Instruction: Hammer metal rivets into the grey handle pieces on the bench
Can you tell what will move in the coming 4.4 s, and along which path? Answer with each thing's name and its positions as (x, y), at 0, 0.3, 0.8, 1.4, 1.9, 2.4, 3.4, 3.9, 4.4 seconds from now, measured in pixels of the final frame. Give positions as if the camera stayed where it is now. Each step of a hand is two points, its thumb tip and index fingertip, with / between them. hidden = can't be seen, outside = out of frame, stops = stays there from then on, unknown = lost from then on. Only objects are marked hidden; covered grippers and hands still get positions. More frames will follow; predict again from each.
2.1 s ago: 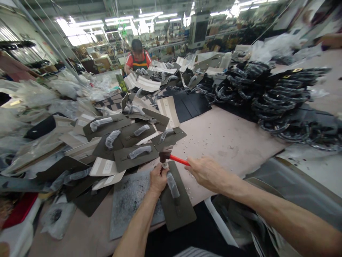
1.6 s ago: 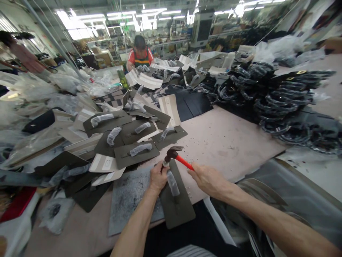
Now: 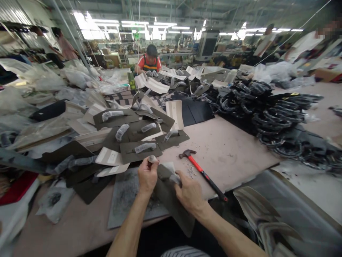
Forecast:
red-handled claw hammer: (200, 170) (200, 170) (200, 170) (200, 169) (199, 156) (252, 128) (202, 174) stops
metal rivet punch: (152, 160) (159, 157) (162, 167) (163, 166) (166, 169) (167, 170) (156, 166) hidden hidden
grey panel with wrapped handle: (174, 194) (177, 196) (176, 197) (178, 198) (178, 198) (178, 198) (174, 201) (58, 228) hidden
left hand: (157, 160)/(156, 159) (164, 159)/(163, 158) (167, 167)/(166, 166) (167, 168)/(168, 167) (168, 171)/(171, 170) (168, 172)/(171, 171) (161, 167)/(160, 166) unknown
right hand: (177, 182)/(175, 172) (171, 182)/(177, 173) (166, 190)/(171, 176) (202, 175)/(204, 173) (199, 162)/(197, 170) (219, 160)/(212, 163) (177, 191)/(173, 190) (96, 196)/(99, 179) (145, 167)/(145, 163)

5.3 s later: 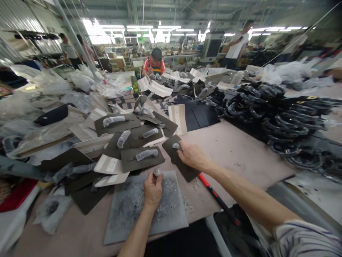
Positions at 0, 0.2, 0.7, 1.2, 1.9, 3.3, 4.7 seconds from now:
red-handled claw hammer: (213, 193) (213, 193) (213, 193) (213, 193) (210, 190) (208, 183) (208, 183)
metal rivet punch: (156, 173) (151, 175) (164, 169) (167, 172) (170, 175) (171, 176) (167, 173)
grey panel with wrapped handle: (183, 156) (183, 197) (179, 207) (180, 210) stops
left hand: (162, 175)/(160, 175) (157, 175)/(155, 174) (170, 172)/(168, 169) (173, 175)/(172, 173) (173, 177)/(174, 177) (174, 180)/(175, 177) (172, 176)/(171, 174)
right hand: (179, 152)/(179, 146) (178, 181)/(177, 172) (176, 200)/(174, 189) (190, 188)/(190, 180) (203, 184)/(204, 190) (187, 212)/(177, 204) (175, 188)/(174, 186)

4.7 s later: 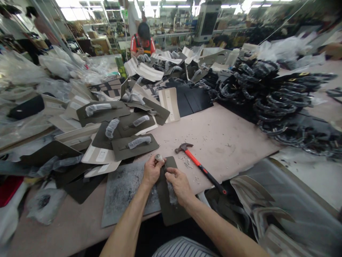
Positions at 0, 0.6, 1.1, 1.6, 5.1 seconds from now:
red-handled claw hammer: (198, 163) (196, 161) (189, 159) (186, 167) (197, 167)
metal rivet punch: (159, 158) (160, 158) (165, 162) (165, 162) (119, 171)
grey panel with wrapped handle and beige underside: (169, 104) (169, 104) (169, 104) (169, 104) (161, 186)
left hand: (164, 161)/(163, 159) (165, 161)/(165, 160) (166, 165)/(168, 163) (165, 166)/(168, 164) (128, 168)/(127, 167)
right hand: (166, 172)/(166, 169) (196, 165)/(196, 164) (190, 164)/(194, 169) (190, 168)/(194, 172) (177, 196)/(170, 200)

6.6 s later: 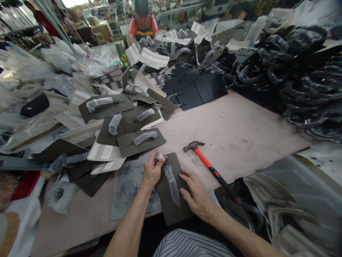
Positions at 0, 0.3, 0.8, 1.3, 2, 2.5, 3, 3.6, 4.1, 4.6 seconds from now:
red-handled claw hammer: (208, 165) (207, 164) (202, 156) (282, 113) (205, 164) (205, 164) (205, 164) (203, 160) (199, 154) (244, 115)
metal rivet punch: (159, 157) (160, 156) (164, 160) (165, 159) (164, 160) (127, 148) (157, 158) (159, 158) (167, 160) (165, 159)
grey panel with wrapped handle and beige underside: (174, 188) (174, 189) (174, 189) (174, 189) (175, 191) (169, 183) (175, 191) stops
left hand: (164, 159)/(164, 157) (165, 160)/(166, 158) (166, 163)/(169, 161) (166, 163)/(168, 162) (166, 164)/(168, 161) (140, 151)/(136, 147) (163, 161)/(160, 156) (164, 160)/(163, 158) (168, 163)/(170, 161) (167, 164)/(170, 162)
right hand: (184, 188)/(181, 175) (205, 167)/(205, 161) (200, 161)/(202, 168) (216, 153)/(213, 156) (185, 179)/(176, 170) (176, 178)/(175, 175) (165, 183)/(168, 173) (203, 163)/(205, 162) (199, 160)/(200, 168) (221, 149)/(212, 149)

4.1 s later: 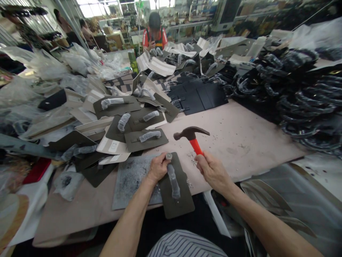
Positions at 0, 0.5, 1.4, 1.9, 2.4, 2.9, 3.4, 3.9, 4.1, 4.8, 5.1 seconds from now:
red-handled claw hammer: (198, 151) (234, 116) hidden hidden (203, 163) stops
metal rivet punch: (168, 157) (167, 156) hidden hidden hidden (142, 163) (136, 164) (87, 179) (87, 179) (159, 151) (164, 153)
grey panel with wrapped handle: (146, 138) (146, 138) (146, 138) (146, 138) (146, 138) (147, 137) (171, 187) (178, 178) (147, 239) (176, 184) (178, 185)
right hand: (197, 156)/(198, 164) (215, 141)/(208, 144) unknown

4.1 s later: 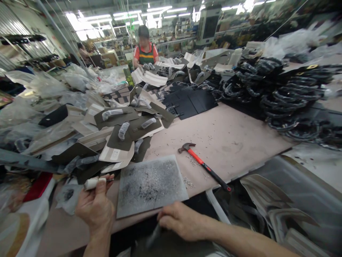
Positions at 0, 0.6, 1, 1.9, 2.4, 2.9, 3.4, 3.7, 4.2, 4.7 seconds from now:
red-handled claw hammer: (201, 162) (201, 162) (201, 162) (192, 156) (192, 162) (194, 155) (200, 161) stops
metal rivet punch: (95, 183) (160, 154) (164, 155) (170, 158) (170, 159) (170, 158) (141, 144) (157, 155) (162, 159) (165, 161)
grey panel with wrapped handle: (155, 237) (178, 184) (180, 185) (180, 185) (180, 185) (180, 185) (172, 177) (179, 189) stops
left hand: (107, 178)/(101, 178) (165, 155)/(163, 153) (168, 156)/(167, 155) (170, 161)/(173, 160) (170, 162)/(173, 160) (171, 162)/(172, 159) (151, 146)/(149, 146) (163, 156)/(162, 155) (167, 161)/(166, 160) (168, 163)/(169, 161)
right hand: (165, 218)/(163, 223) (172, 179)/(172, 172) (188, 164)/(189, 159) (195, 159)/(199, 164) (194, 163)/(199, 168) (191, 170)/(184, 161) (175, 174)/(174, 173) (172, 173)/(173, 164) (168, 180)/(172, 180) (177, 172)/(177, 168)

